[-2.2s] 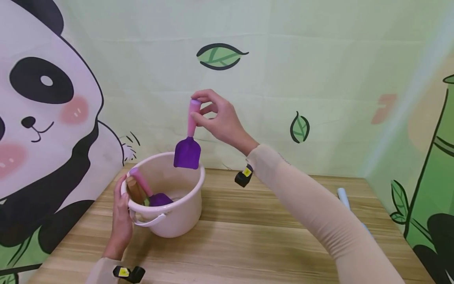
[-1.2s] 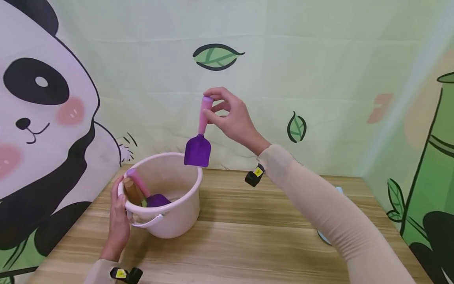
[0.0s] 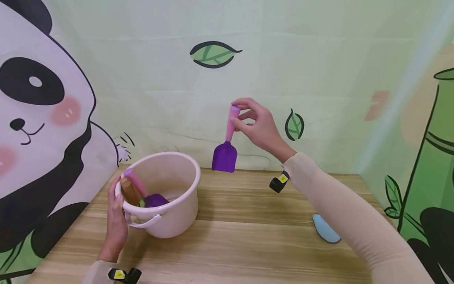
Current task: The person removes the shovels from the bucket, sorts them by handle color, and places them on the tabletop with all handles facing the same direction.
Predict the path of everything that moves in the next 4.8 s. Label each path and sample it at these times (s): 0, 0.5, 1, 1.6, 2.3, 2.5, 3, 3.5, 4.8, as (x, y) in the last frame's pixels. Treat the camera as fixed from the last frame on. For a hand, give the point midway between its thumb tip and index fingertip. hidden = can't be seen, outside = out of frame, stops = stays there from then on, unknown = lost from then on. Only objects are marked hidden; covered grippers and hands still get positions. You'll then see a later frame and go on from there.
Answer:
purple shovel with pink handle: (227, 144) (242, 148) (257, 153) (274, 161) (285, 170) (287, 172) (290, 181) (291, 189) (288, 199)
right hand: (230, 115) (243, 119) (257, 124) (273, 133) (282, 139) (284, 141) (286, 148) (285, 155) (280, 165)

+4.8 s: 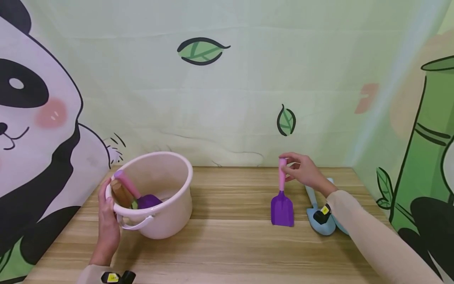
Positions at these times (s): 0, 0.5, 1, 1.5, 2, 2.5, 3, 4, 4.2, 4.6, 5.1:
purple shovel with pink handle: (282, 195) (281, 198) (281, 200) (281, 204) (281, 207) (281, 210) stops
right hand: (273, 162) (273, 164) (272, 168) (271, 172) (269, 175) (269, 178) (269, 181) (268, 183) (268, 182) (270, 181) (271, 177)

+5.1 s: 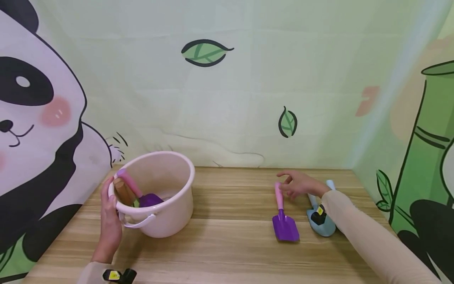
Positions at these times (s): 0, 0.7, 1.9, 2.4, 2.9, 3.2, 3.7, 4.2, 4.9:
right hand: (271, 178) (270, 170) (261, 160) (255, 153) (248, 148) (243, 146) (233, 144) (223, 142) (202, 144)

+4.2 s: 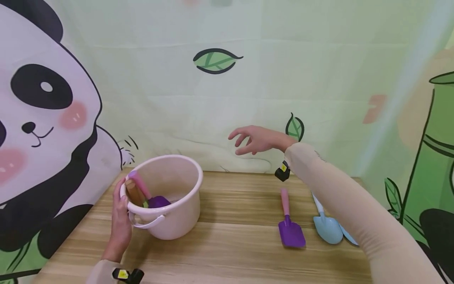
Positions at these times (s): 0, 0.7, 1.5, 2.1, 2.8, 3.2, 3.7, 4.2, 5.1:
right hand: (230, 147) (210, 148) (190, 150) (172, 152) (150, 160) (142, 167) (136, 175) (136, 180) (140, 176)

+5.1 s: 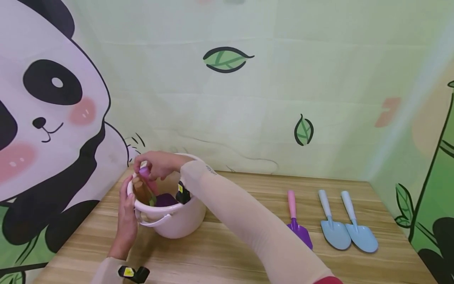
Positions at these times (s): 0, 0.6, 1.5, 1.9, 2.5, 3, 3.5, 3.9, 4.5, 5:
purple shovel with pink handle: (156, 195) (156, 193) (158, 184) (157, 181) (158, 172) (162, 163) (165, 159) (167, 154) (177, 148) (186, 143)
right hand: (147, 175) (148, 173) (152, 162) (153, 158) (155, 148) (161, 138) (164, 133) (168, 128) (178, 122) (189, 115)

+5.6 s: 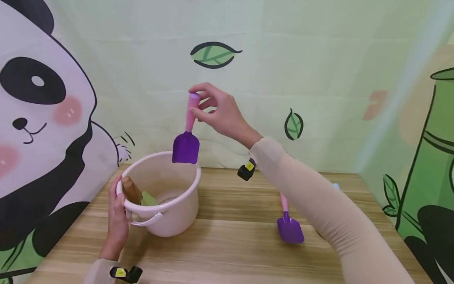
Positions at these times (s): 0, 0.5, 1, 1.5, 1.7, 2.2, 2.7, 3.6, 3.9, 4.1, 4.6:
purple shovel with pink handle: (188, 133) (211, 133) (231, 138) (249, 145) (253, 147) (258, 152) (263, 163) (266, 181) (266, 186) (265, 188) (264, 197)
right hand: (191, 105) (213, 105) (231, 112) (247, 119) (251, 121) (256, 126) (260, 136) (263, 152) (263, 156) (262, 158) (260, 165)

